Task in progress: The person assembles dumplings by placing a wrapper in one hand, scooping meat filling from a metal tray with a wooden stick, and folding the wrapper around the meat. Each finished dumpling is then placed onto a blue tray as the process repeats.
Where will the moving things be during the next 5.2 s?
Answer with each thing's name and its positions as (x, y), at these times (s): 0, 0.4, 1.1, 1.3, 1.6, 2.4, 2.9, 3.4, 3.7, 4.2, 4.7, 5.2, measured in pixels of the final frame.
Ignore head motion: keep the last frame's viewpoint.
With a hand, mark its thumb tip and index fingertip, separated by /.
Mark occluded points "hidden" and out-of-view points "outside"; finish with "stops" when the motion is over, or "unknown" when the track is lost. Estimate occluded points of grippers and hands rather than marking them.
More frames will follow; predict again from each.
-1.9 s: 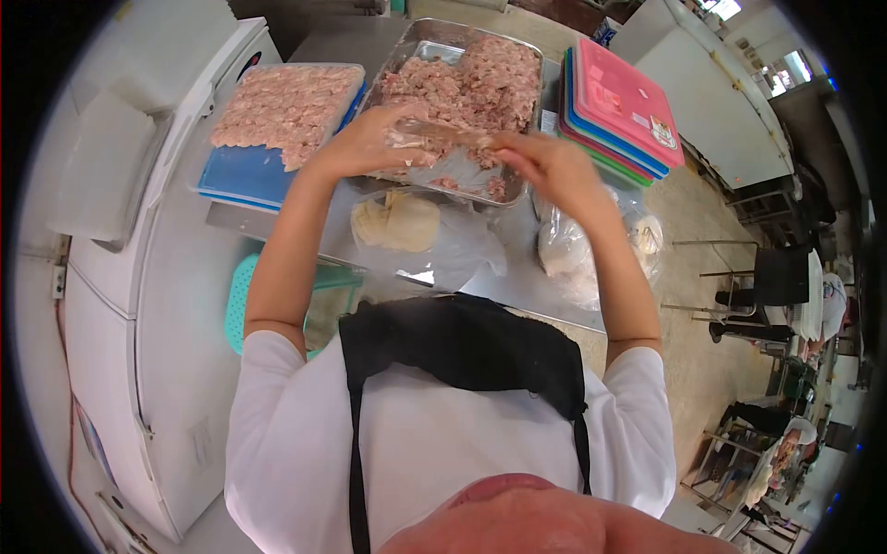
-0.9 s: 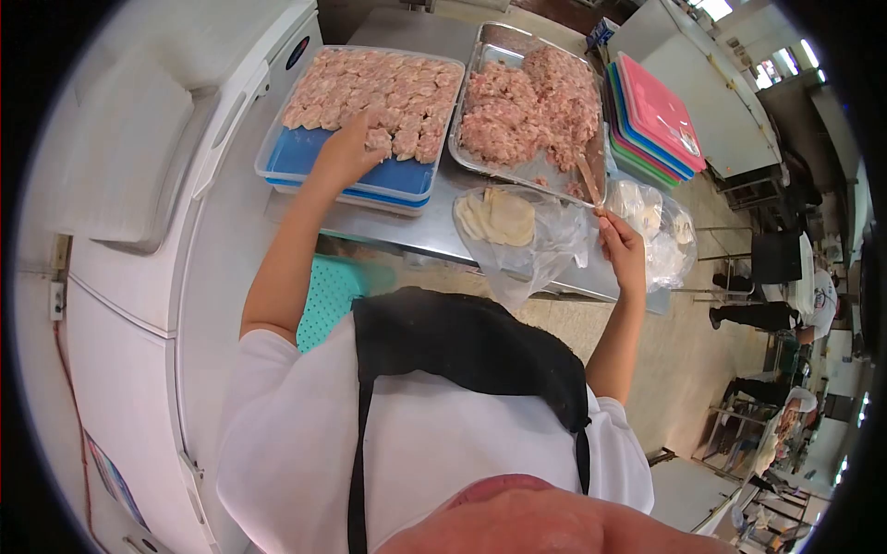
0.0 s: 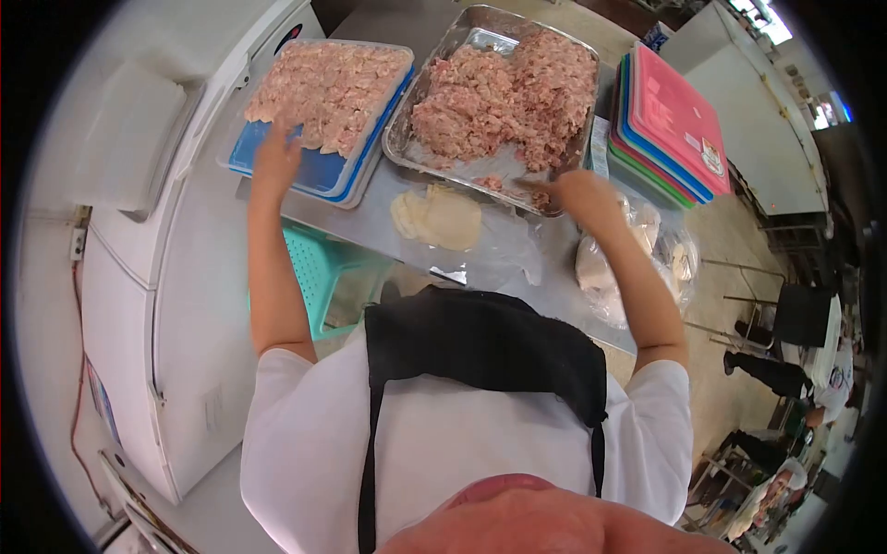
wooden spreading stick: (541, 187) (577, 150) (543, 191) (527, 188) (523, 181) (498, 167) (515, 137) (516, 148) (528, 140) (556, 133) (540, 114) (570, 125)
dumpling wrapper with meat filling: hidden hidden hidden hidden hidden (452, 202) (460, 149) (456, 113) (465, 112) (505, 119) (473, 114) (499, 114)
left hand: (292, 141)/(285, 104) (306, 156)/(285, 117) (391, 168)/(394, 142) (464, 246)/(472, 222) (459, 234)/(463, 220) (451, 206)/(449, 194) (455, 142)/(462, 118) (416, 85)/(462, 81) (430, 82)/(477, 84) (522, 132)/(515, 74) (484, 129)/(482, 117) (521, 137)/(517, 94)
right hand: (564, 190)/(567, 193) (591, 158)/(591, 160) (563, 191)/(572, 196) (537, 185)/(550, 191) (535, 180)/(543, 196) (510, 166)/(525, 176) (523, 143)/(512, 159) (542, 172)/(546, 159) (557, 169)/(557, 151) (594, 162)/(582, 169) (568, 141)/(562, 126) (605, 146)/(588, 134)

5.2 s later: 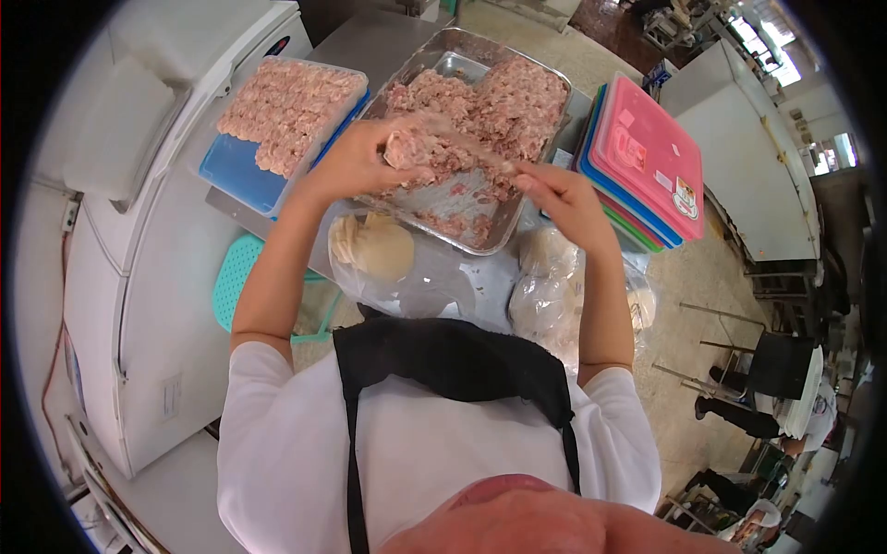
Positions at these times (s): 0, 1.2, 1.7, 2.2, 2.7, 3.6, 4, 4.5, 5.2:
wooden spreading stick: (488, 159) (298, 163) (301, 181) (420, 222) (440, 215) hidden hidden (426, 219) (412, 158)
dumpling wrapper with meat filling: (405, 150) (258, 162) (215, 156) (249, 151) (252, 152) hidden hidden hidden hidden
dumpling wrapper with meat filling: hidden hidden hidden hidden hidden (395, 249) (386, 243) (318, 160) (366, 130)
left hand: (424, 174)/(429, 127) (268, 193)/(276, 149) (217, 179)/(224, 141) (250, 161)/(249, 123) (255, 159)/(253, 122) (395, 273)/(403, 255) (382, 248)/(384, 244) (290, 138)/(316, 138) (346, 110)/(372, 107)
right hand: (523, 183)/(511, 169) (329, 203)/(341, 174) (311, 212)/(323, 191) (417, 271)/(424, 261) (450, 243)/(456, 234) (519, 201)/(523, 205) (511, 207)/(515, 210) (441, 233)/(449, 236) (419, 173)/(420, 188)

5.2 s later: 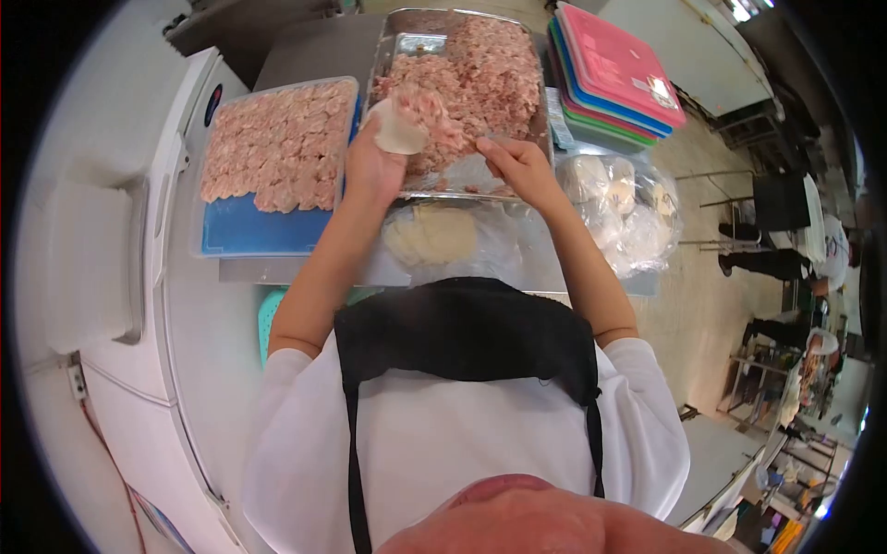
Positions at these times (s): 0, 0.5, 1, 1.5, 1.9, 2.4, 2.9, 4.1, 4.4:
wooden spreading stick: (463, 137) (490, 141) (543, 115) (551, 112) (529, 135) (510, 135) (467, 137) (491, 152) (485, 115)
dumpling wrapper with meat filling: (398, 126) (438, 125) (467, 111) (451, 105) (477, 126) (448, 134) (414, 133) (451, 146) (423, 128)
left hand: (368, 113)/(389, 103) (391, 93)/(439, 85) (458, 101)/(456, 84) (462, 114)/(455, 69) (487, 129)/(480, 79) (464, 151)/(456, 106) (435, 143)/(427, 129) (482, 166)/(484, 140) (443, 140)/(436, 120)
right hand: (482, 147)/(478, 162) (520, 163)/(520, 153) (568, 137)/(553, 141) (580, 128)/(564, 144) (569, 151)/(550, 154) (549, 155)/(532, 154) (507, 161)/(498, 141) (541, 165)/(528, 147) (526, 142)/(519, 122)

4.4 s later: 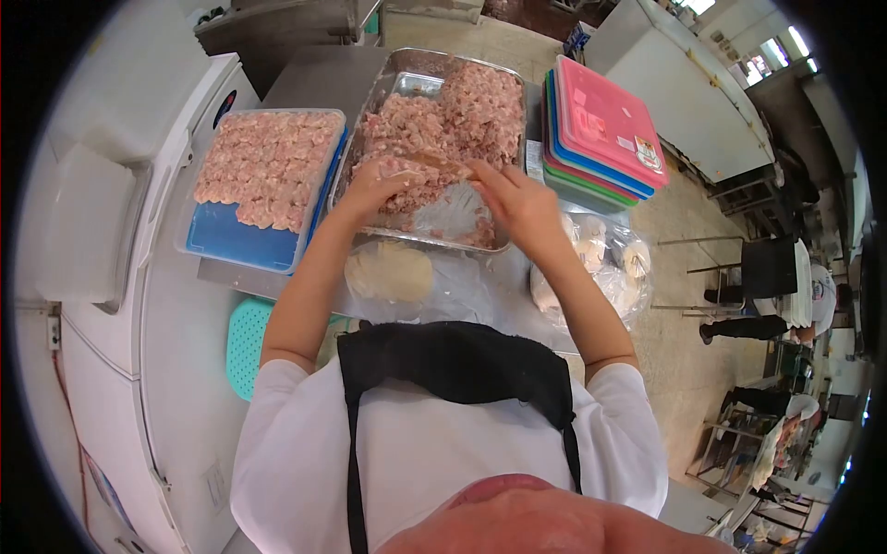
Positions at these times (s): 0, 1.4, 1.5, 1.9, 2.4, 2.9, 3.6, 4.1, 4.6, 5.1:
wooden spreading stick: (441, 163) (487, 191) (493, 172) (491, 159) (474, 189) (486, 161) (493, 165) (493, 190) (492, 196) (508, 164)
dumpling wrapper with meat filling: (392, 169) (439, 191) (426, 177) (416, 176) (419, 182) (424, 172) (436, 175) (428, 175) (446, 189) (415, 162)
left hand: (408, 183)/(407, 163) (468, 207)/(456, 178) (449, 194)/(434, 175) (442, 195)/(428, 158) (440, 200)/(429, 167) (444, 193)/(435, 164) (448, 189)/(442, 166) (455, 192)/(447, 172) (474, 212)/(471, 179) (440, 181)/(423, 139)
right hand: (476, 192)/(474, 172) (522, 207)/(513, 189) (527, 190)/(523, 175) (524, 174)/(518, 164) (516, 201)/(507, 182) (527, 183)/(517, 161) (535, 185)/(530, 166) (541, 202)/(536, 187) (536, 213)/(525, 195) (543, 193)/(529, 192)

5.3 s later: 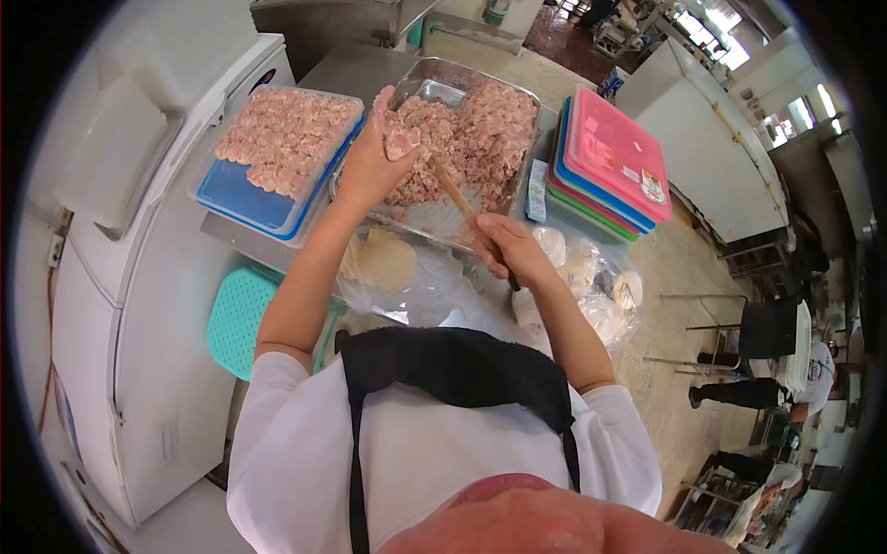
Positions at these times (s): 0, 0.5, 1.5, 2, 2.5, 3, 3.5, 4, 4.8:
wooden spreading stick: (457, 198) (432, 162) (230, 202) (395, 232) (406, 245) (430, 226) (465, 203) (461, 222) (457, 201)
dumpling wrapper with meat filling: (401, 143) (350, 163) (217, 190) (231, 173) (246, 167) stops
dumpling wrapper with meat filling: hidden hidden hidden hidden hidden hidden (380, 255) (400, 258) (388, 232)
left hand: (419, 147)/(394, 94) (370, 176)/(359, 120) (226, 212)/(236, 175) (234, 182)/(234, 156) (251, 168)/(248, 133) (240, 180)/(234, 152) (328, 213)/(333, 183) (399, 268)/(404, 252) (384, 223)/(386, 224)
right hand: (484, 217)/(463, 232) (449, 202)/(457, 185) (255, 228)/(260, 209) (392, 273)/(399, 259) (403, 286)/(408, 274) (438, 262)/(437, 252) (492, 208)/(508, 214) (484, 223)/(488, 223) (485, 215)/(492, 217)

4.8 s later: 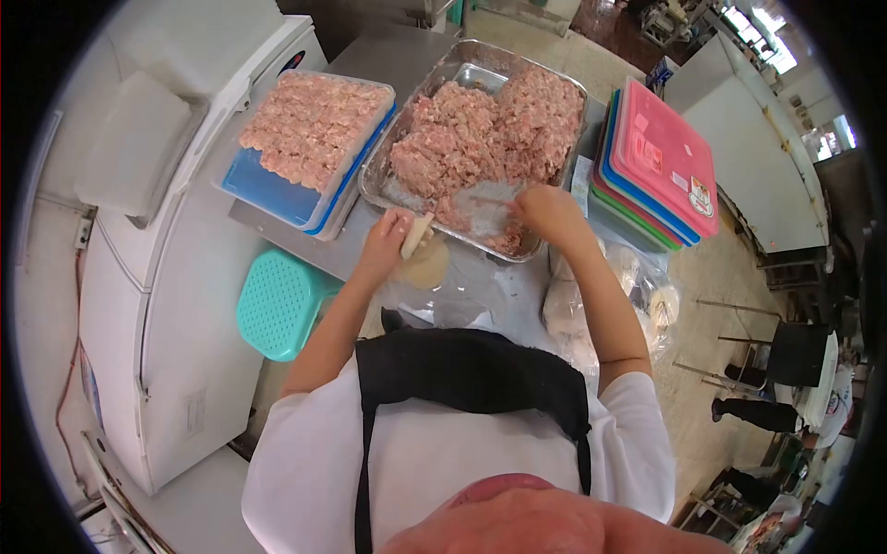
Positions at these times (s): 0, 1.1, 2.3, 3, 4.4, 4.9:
wooden spreading stick: (492, 202) (475, 226) (470, 216) (446, 188) (451, 197) (486, 180)
dumpling wrapper with meat filling: (416, 235) (398, 225) (392, 157) (396, 163) (407, 173) (414, 160)
left hand: (413, 223)/(416, 223) (409, 235)/(427, 224) (393, 152)/(409, 133) (370, 139)/(411, 140) (427, 202)/(434, 176) (432, 185)/(431, 153)
right hand: (521, 219)/(529, 222) (491, 227)/(502, 236) (488, 221)/(491, 236) (477, 216)/(478, 197) (486, 228)/(482, 206) (512, 200)/(514, 187)

